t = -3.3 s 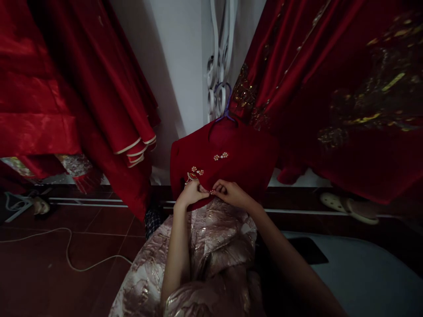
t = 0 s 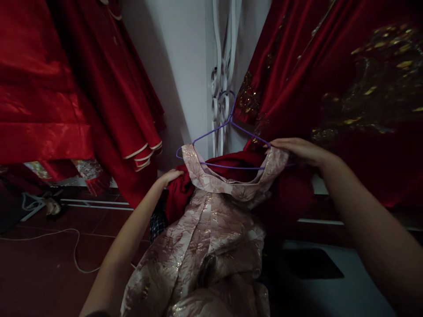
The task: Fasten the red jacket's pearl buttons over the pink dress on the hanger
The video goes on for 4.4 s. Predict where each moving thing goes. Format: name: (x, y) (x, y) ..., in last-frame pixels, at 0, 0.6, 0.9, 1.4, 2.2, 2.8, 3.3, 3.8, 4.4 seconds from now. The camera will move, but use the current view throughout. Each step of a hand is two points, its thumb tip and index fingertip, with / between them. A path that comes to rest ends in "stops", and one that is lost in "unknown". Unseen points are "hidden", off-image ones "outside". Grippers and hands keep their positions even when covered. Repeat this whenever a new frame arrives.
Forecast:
red jacket with pearl buttons: (228, 165) (191, 182) stops
left hand: (185, 175)/(186, 173) (191, 149)/(191, 147) (180, 151)/(180, 149) (224, 177)/(224, 176) (228, 181)/(229, 181) (237, 181)/(238, 182) (188, 158)/(191, 156) (173, 160)/(175, 160) (192, 148)/(193, 145)
right hand: (271, 145)/(263, 149) (270, 142)/(268, 143) (285, 150)/(283, 152) (264, 168)/(263, 168) (298, 154)/(298, 154) (276, 137)/(274, 136) unknown

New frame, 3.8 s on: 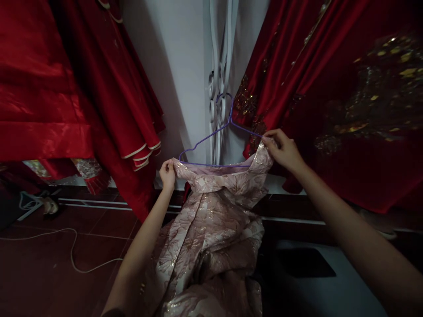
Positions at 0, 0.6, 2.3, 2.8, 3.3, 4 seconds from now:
red jacket with pearl buttons: (187, 189) (187, 189) (196, 168) (195, 174) (203, 170) (207, 166)
pink brocade dress: (213, 236) (212, 238) (214, 239) (214, 239) (214, 242) (216, 245)
left hand: (172, 161)/(174, 161) (190, 149)/(192, 146) (207, 141)/(203, 142) (205, 140)/(202, 140) (204, 142)/(199, 143) (206, 140)/(202, 140)
right hand: (264, 140)/(263, 138) (259, 144)/(259, 143) (232, 150)/(239, 153) unknown

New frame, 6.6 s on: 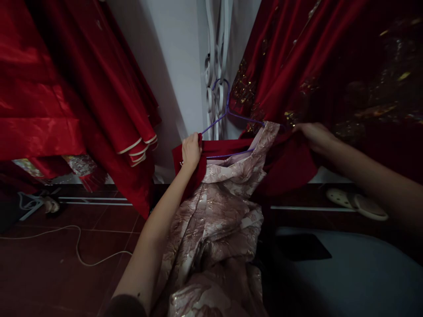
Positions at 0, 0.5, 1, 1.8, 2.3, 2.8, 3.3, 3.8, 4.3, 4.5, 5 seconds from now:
red jacket with pearl buttons: (231, 147) (232, 148) (230, 149) (223, 143) (223, 150) (222, 151) (220, 152) (221, 151) (220, 151) (220, 152) (221, 157)
left hand: (201, 140)/(199, 140) (200, 140)/(199, 140) (195, 142)/(198, 139) (190, 145)/(189, 134) (217, 166)/(213, 152) (216, 164)/(215, 161) (221, 167)/(221, 163) (221, 167)/(223, 163) (223, 166)/(225, 166) (225, 167)/(228, 164) (215, 182)/(216, 169)
right hand: (296, 129)/(294, 132) (294, 143)/(289, 142) (263, 133)/(268, 132) (241, 161)/(243, 158) (225, 168)/(225, 157) (226, 165)/(224, 160) (227, 164)/(222, 158) (225, 164)/(222, 158) (225, 165)/(223, 157) (226, 163)/(225, 153) (242, 180)/(247, 173)

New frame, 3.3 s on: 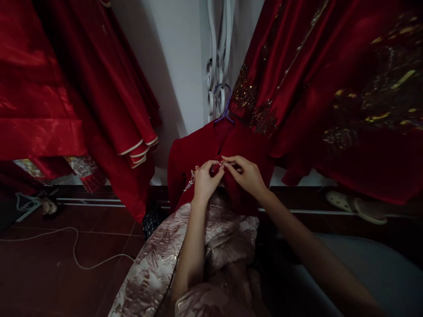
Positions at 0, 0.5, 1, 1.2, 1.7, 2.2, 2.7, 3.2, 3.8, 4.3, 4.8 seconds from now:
left hand: (222, 169)/(221, 165) (221, 169)/(224, 166) (224, 169)/(226, 168) (226, 169)/(229, 166) (216, 184)/(217, 171) (224, 191)/(231, 183) (197, 179)/(197, 172) (199, 176)/(199, 171) stops
right hand: (228, 167)/(223, 160) (226, 167)/(223, 160) (226, 167)/(224, 160) (227, 165)/(226, 155) (242, 182)/(247, 175) (219, 186)/(218, 178) (203, 180)/(204, 170) (204, 173)/(206, 167) (202, 175)/(206, 169) (202, 172)/(206, 164) (202, 172)/(204, 165)

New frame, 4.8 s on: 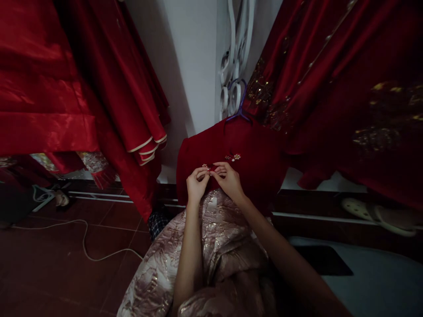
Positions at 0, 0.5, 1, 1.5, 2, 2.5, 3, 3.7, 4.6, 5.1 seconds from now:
left hand: (210, 174)/(208, 170) (207, 174)/(208, 171) (203, 185)/(204, 181) (206, 195)/(205, 191) (219, 186)/(217, 185) (220, 189)/(219, 188) (221, 190)/(222, 182) (219, 186)/(218, 185) (221, 188)/(219, 188) (216, 187)/(215, 187)
right hand: (212, 172)/(214, 165) (213, 171)/(211, 166) (234, 190)/(229, 190) (228, 198)/(229, 195) (227, 182)/(230, 180) (225, 185)/(225, 183) (226, 184)/(225, 181) (226, 183)/(225, 180) (225, 184)/(224, 181) (237, 180)/(243, 179)

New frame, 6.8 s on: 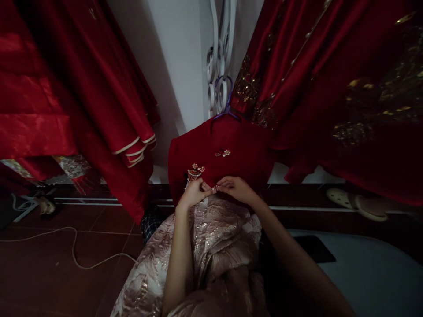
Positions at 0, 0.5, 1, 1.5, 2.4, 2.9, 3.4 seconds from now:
red jacket with pearl buttons: (221, 159) (222, 159) (222, 160) (222, 160) (224, 163) (223, 165) (225, 139)
left hand: (217, 193)/(211, 190) (213, 192)/(210, 191) (197, 170)/(200, 170) (200, 172)/(200, 170) (228, 156)/(227, 154) (219, 152)/(221, 145) (178, 148)/(177, 134)
right hand: (218, 189)/(217, 187) (217, 190)/(216, 188) (223, 199)/(221, 197) (222, 200)/(219, 198) (233, 202)/(227, 201) (220, 139)/(225, 133) (247, 140)/(259, 135)

